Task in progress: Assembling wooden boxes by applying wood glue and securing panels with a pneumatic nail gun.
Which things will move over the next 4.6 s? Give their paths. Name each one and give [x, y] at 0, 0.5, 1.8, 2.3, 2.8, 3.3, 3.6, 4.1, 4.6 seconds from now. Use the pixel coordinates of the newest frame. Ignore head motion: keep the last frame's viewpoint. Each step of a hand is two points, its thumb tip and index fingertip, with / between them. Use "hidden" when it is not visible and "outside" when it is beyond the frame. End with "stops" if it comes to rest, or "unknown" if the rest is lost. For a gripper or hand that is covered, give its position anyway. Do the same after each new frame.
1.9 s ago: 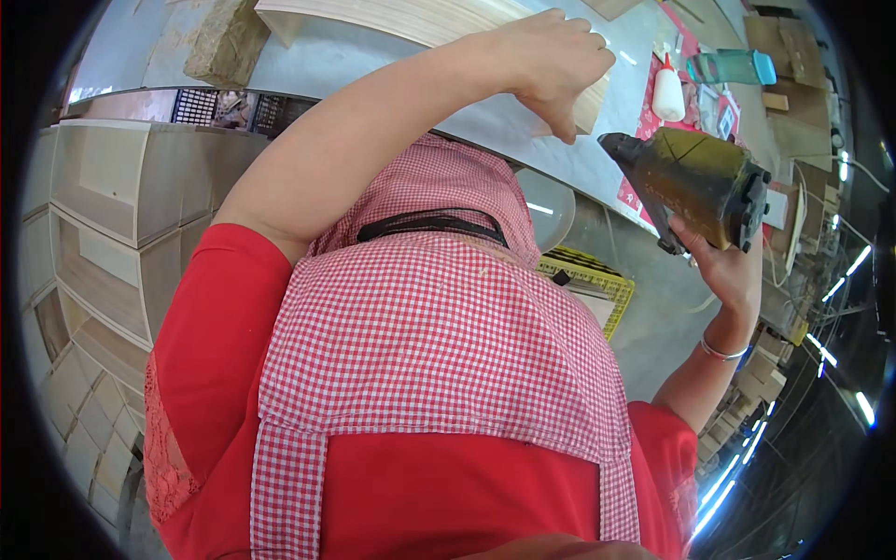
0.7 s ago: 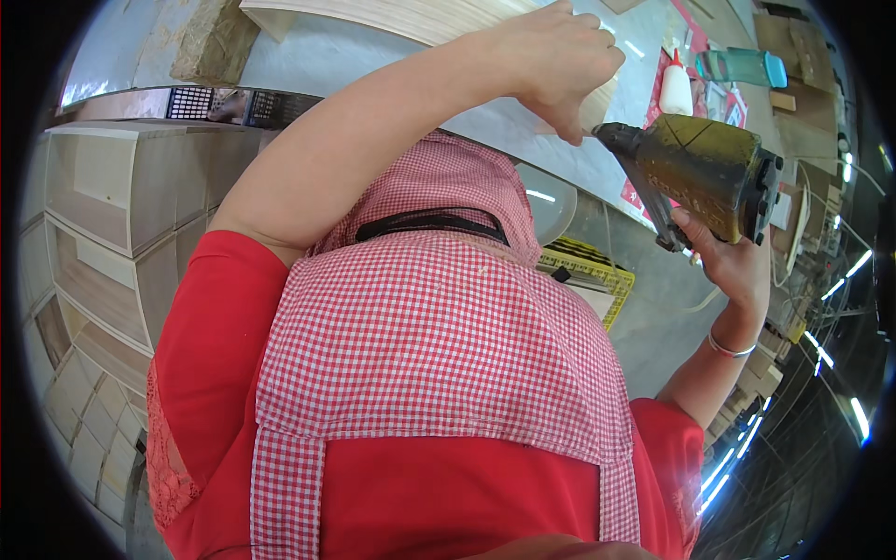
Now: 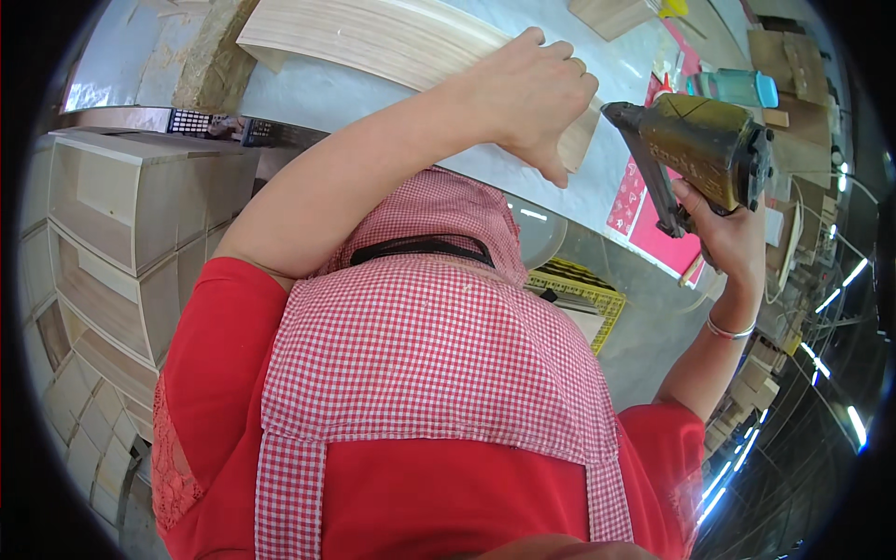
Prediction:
pneumatic nail gun: [694, 151] [691, 143] [720, 246] stops
white glue bottle with red nozzle: [665, 90] [665, 90] [663, 109] [732, 157] [496, 75] [472, 52] [479, 18] outside [691, 213]
wooden box frame: [409, 49] [414, 48] [470, 98] [461, 97] [477, 96] [474, 89] [472, 83] [476, 85] [453, 69]
right hand: [676, 187]/[692, 159] [675, 178]/[689, 150] [646, 112]/[680, 111] [743, 181]/[729, 159] [503, 89]/[560, 34] [475, 69]/[533, 15] [485, 33]/outside outside [712, 227]/[719, 203]

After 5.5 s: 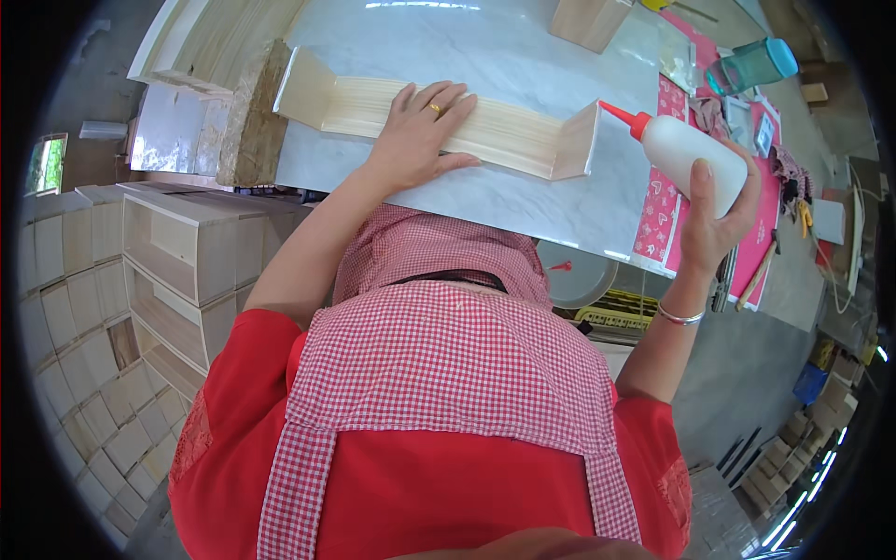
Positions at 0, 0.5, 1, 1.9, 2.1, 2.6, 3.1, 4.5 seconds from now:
white glue bottle with red nozzle: [690, 161] [694, 124] [681, 114] stops
wooden box frame: [441, 123] [433, 133] [428, 145] stops
long flat wooden panel: hidden hidden outside outside outside [524, 38] [471, 41] [426, 107]
left hand: [473, 160]/[471, 99] [472, 179]/[466, 116] outside outside [389, 21]/outside outside [573, 197]/[669, 77] [535, 177]/[564, 90]
right hand: [697, 159]/[727, 142] [697, 139]/[721, 144] [690, 125]/[706, 132] [674, 26]/[681, 4] [679, 29]/[674, 10] [662, 143]/[667, 122] [638, 133]/[641, 116] [532, 188]/[561, 108]

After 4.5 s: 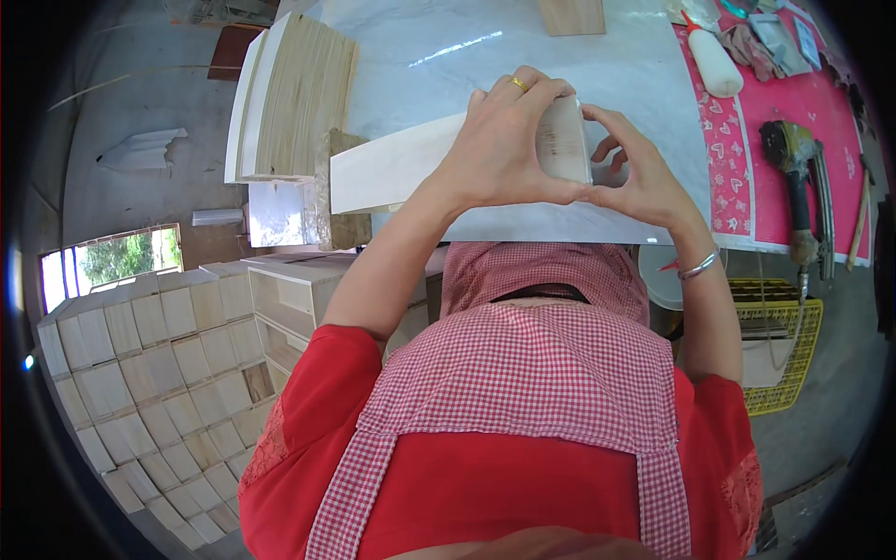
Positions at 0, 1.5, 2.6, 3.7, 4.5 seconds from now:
pneumatic nail gun: [798, 171] [798, 171] [804, 148] [666, 165] [636, 70]
wooden box frame: [469, 189] [459, 191] [460, 197] [440, 197] [443, 188]
left hand: [573, 187]/[565, 93] [573, 184]/[564, 91] [598, 176]/[582, 88] [605, 174]/[579, 95] [605, 178]/[576, 102]
right hand: [582, 198]/[582, 110] [576, 265]/[591, 170] [808, 185]/[818, 178] [720, 215]/[731, 158] [697, 113]/[694, 66]

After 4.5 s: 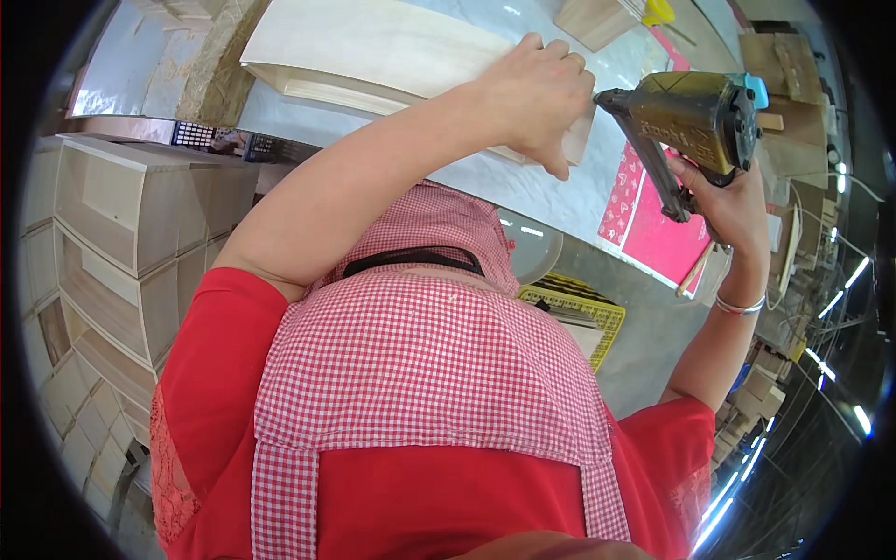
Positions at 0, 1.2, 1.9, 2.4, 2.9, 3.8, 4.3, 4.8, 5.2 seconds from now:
pneumatic nail gun: [683, 129] [728, 220] [699, 112] [661, 96] [744, 214] [719, 263] [743, 182] [666, 66] [660, 58]
wooden box frame: [406, 91] [549, 148] [548, 156] [555, 166] [545, 168] [562, 177] [559, 173] [571, 177] [571, 181]
long flat wooden panel: [413, 49] [574, 118] [581, 124] [585, 137] [572, 149] [590, 148] [589, 149] [599, 158] [598, 162]
left hand: [552, 160]/[566, 90] [540, 178]/[536, 144] [472, 142]/[496, 38] [476, 147]/[506, 47] [457, 148]/[494, 57] [477, 148]/[509, 53] stops
right hand: [672, 165]/[684, 138] [712, 251]/[727, 236] [690, 153]/[710, 121] [664, 150]/[674, 118] [728, 233]/[737, 239] [708, 273]/[714, 288] [730, 199]/[736, 212] [664, 132]/[680, 85] [655, 127]/[666, 84]

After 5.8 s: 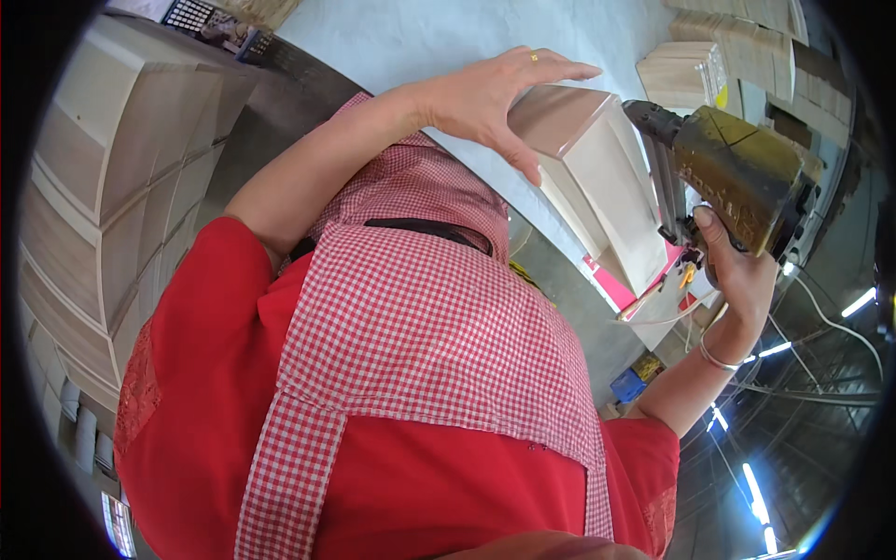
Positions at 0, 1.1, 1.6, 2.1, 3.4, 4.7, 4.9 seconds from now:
pneumatic nail gun: [728, 175] [693, 201] [733, 278] [644, 245] [647, 268] stops
white glue bottle with red nozzle: [664, 175] [664, 175] [664, 175] [664, 175] [668, 174] [575, 144] [582, 137]
wooden box frame: [581, 199] [588, 196] [557, 158] [562, 113] stops
long flat wooden panel: [619, 193] [637, 180] [604, 111] [586, 75] [601, 89] stops
left hand: [529, 175]/[596, 83] [547, 124]/[580, 75] [504, 54]/[514, 11] outside outside [398, 0]/[394, 3] [395, 6]/outside
right hand: [699, 210]/[714, 198] [662, 247]/[685, 216] [711, 285]/[718, 288] [627, 257]/[651, 255] [667, 190]/[676, 186] [562, 163]/[624, 135] [565, 155]/[631, 131]

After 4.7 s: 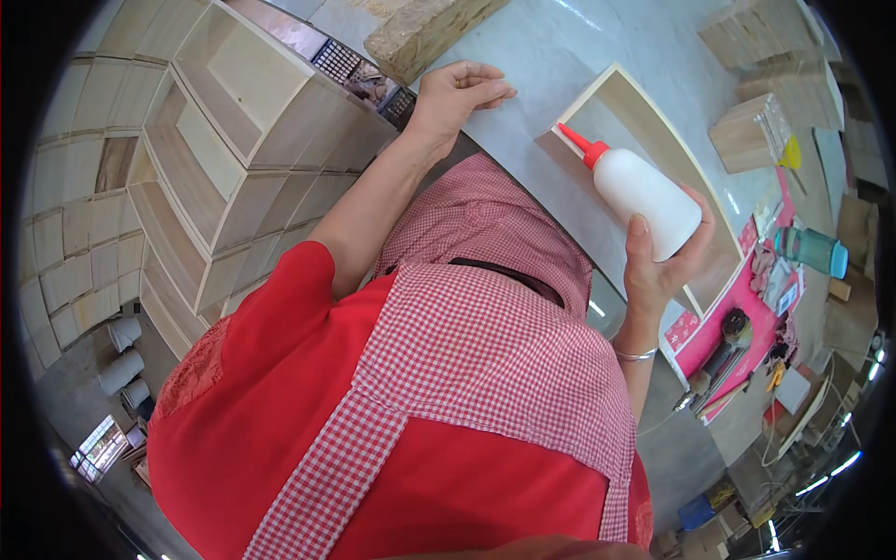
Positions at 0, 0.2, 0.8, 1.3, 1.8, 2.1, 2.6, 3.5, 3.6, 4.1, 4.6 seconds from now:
white glue bottle with red nozzle: [643, 199] [648, 192] [678, 143] [699, 172] [725, 241] [735, 281] [741, 321] [706, 373] [702, 379] [652, 250] [640, 224]
left hand: [502, 77]/[500, 80] [500, 83]/[503, 77] [490, 78]/[497, 81] [488, 69]/[480, 87] [465, 51]/[465, 85] [461, 46]/[452, 85] [449, 32]/[443, 73] [468, 62]/[467, 59] [468, 59]/[467, 57] [477, 56]/[469, 76] [474, 46]/[466, 76]
right hand: [629, 212]/[685, 188] [632, 205]/[690, 182] [662, 147]/[715, 139] [688, 175]/[735, 172] [717, 244]/[758, 249] [729, 283]/[762, 294] [736, 321]/[761, 335] [703, 377]/[730, 386] [697, 383]/[725, 391] [645, 265]/[699, 251] [623, 235]/[684, 218]

